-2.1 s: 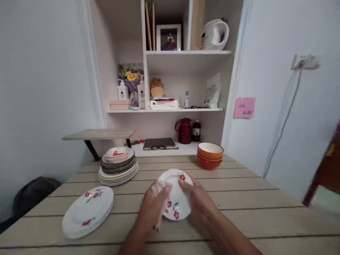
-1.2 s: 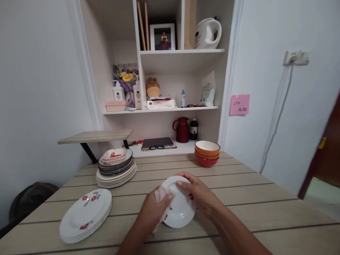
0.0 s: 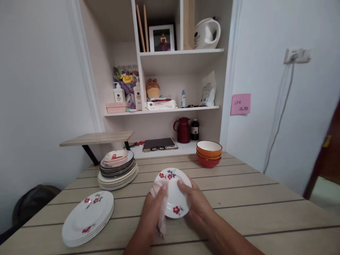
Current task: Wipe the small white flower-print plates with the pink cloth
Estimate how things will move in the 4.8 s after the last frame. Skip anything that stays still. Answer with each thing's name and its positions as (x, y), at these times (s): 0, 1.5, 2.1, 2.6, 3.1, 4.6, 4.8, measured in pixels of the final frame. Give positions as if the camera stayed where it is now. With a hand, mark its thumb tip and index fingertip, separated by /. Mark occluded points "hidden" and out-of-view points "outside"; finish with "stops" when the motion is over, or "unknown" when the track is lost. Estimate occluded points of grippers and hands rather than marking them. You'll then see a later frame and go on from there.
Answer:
small white flower-print plate: (173, 193) (181, 204) (173, 190) (178, 198) (174, 188) stops
pink cloth: (160, 201) (163, 208) (162, 201) stops
left hand: (169, 185)/(168, 184) (177, 195)/(179, 194) (170, 185)/(169, 183) (174, 192)/(174, 194) (171, 188)/(172, 185) stops
right hand: (177, 180)/(177, 174) (181, 183)/(180, 181) (179, 178)/(180, 173) (179, 181)/(177, 176) (180, 176)/(177, 172) stops

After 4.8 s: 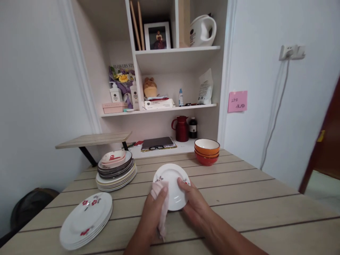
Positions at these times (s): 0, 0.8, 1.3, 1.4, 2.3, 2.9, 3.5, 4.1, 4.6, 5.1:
small white flower-print plate: (172, 187) (170, 187) (173, 193) (171, 192) (166, 192) (168, 189) (168, 186) (172, 185) (178, 192) (171, 188)
pink cloth: (161, 201) (160, 202) (158, 200) (159, 200) (152, 200) (155, 199) (153, 199) (159, 195) (161, 201) (158, 200)
left hand: (169, 186)/(169, 185) (169, 186)/(168, 182) (168, 187)/(168, 184) (167, 186)/(167, 183) (158, 183)/(159, 182) (163, 189)/(158, 182) (161, 183)/(159, 182) (167, 188)/(160, 181) (172, 193)/(167, 186) (167, 185)/(165, 182)
right hand: (177, 177)/(175, 172) (177, 177)/(175, 172) (176, 180)/(176, 173) (176, 179)/(177, 173) (170, 192)/(165, 179) (174, 184)/(169, 178) (172, 185)/(169, 176) (177, 179)/(176, 171) (179, 180)/(181, 169) (176, 178)/(175, 172)

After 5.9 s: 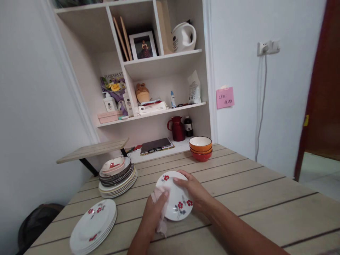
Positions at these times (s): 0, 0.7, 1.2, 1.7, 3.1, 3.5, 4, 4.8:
small white flower-print plate: (175, 196) (174, 196) (169, 192) (175, 198) (172, 197) (170, 192) (177, 200) (173, 192)
left hand: (169, 191)/(168, 189) (169, 192)/(170, 191) (164, 186)/(165, 186) (169, 192)/(171, 192) (165, 188)/(165, 187) (164, 187)/(165, 186) (171, 194)/(172, 191) (169, 190)/(170, 190)
right hand: (173, 180)/(174, 176) (173, 185)/(173, 178) (172, 180)/(174, 176) (175, 182)/(174, 178) (171, 180)/(175, 180) (174, 177)/(175, 175) (173, 187)/(175, 182) (175, 175)/(174, 173)

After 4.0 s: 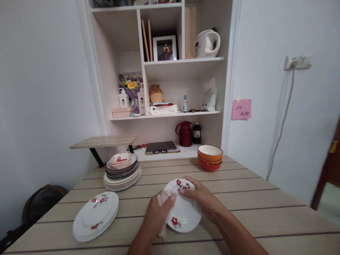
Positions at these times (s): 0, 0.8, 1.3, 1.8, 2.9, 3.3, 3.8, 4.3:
small white flower-print plate: (182, 205) (178, 196) (177, 196) (179, 199) (181, 204) (179, 205) (174, 198) (180, 206)
left hand: (177, 197)/(177, 195) (175, 193)/(175, 194) (175, 193)/(173, 190) (177, 198)/(177, 196) (177, 195)/(177, 196) (172, 192)/(172, 191) (169, 189)/(168, 187) (174, 194)/(173, 193)
right hand: (180, 191)/(181, 187) (182, 179)/(181, 177) (181, 183)/(182, 180) (184, 187)/(183, 179) (180, 190)/(181, 185) (177, 188)/(180, 186) (178, 185)/(179, 181) (178, 192)/(180, 189)

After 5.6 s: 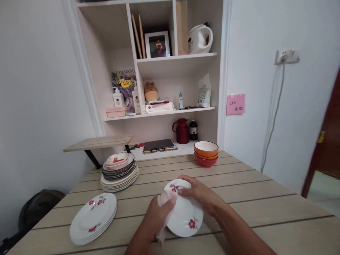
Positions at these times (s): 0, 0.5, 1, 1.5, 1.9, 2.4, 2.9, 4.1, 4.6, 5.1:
small white flower-print plate: (182, 208) (173, 194) (177, 203) (175, 204) (173, 192) (184, 214) (174, 201) (174, 197) (178, 199) (175, 193)
pink cloth: (165, 208) (161, 203) (159, 205) (158, 203) (160, 204) (164, 209) (157, 199) (159, 203) (162, 205) (162, 202)
left hand: (178, 201)/(179, 201) (168, 187)/(168, 184) (171, 193)/(174, 194) (169, 190)/(169, 190) (169, 188)/(169, 184) (179, 205)/(179, 206) (167, 186)/(166, 187) (169, 187)/(169, 186) (172, 192)/(173, 192) (169, 187)/(169, 186)
right hand: (179, 192)/(178, 185) (177, 181)/(178, 177) (177, 189)/(177, 184) (173, 187)/(175, 184) (178, 179)/(180, 175) (178, 199)/(176, 192) (173, 185)/(174, 182) (177, 181)/(179, 178) (179, 186)/(179, 179) (178, 180)/(179, 175)

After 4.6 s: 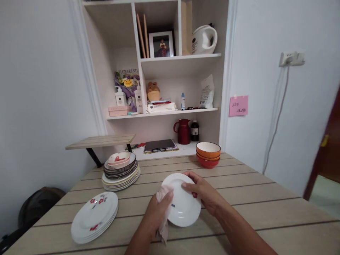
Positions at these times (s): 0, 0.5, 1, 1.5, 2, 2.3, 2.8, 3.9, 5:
small white flower-print plate: (181, 200) (178, 193) (181, 200) (178, 196) (176, 195) (175, 194) (182, 202) (173, 189) (175, 190)
left hand: (175, 192)/(175, 192) (172, 187)/(171, 186) (175, 193)/(176, 194) (169, 187)/(172, 183) (168, 188)/(169, 185) (168, 188)/(169, 184) (176, 195)/(176, 189) (170, 186)/(168, 183) (172, 188)/(171, 184)
right hand: (182, 186)/(182, 179) (181, 180)/(182, 176) (183, 189)/(180, 180) (179, 184)/(178, 176) (177, 184)/(178, 178) (178, 183)/(179, 178) (183, 188)/(181, 172) (179, 180)/(179, 174) (181, 180)/(183, 175)

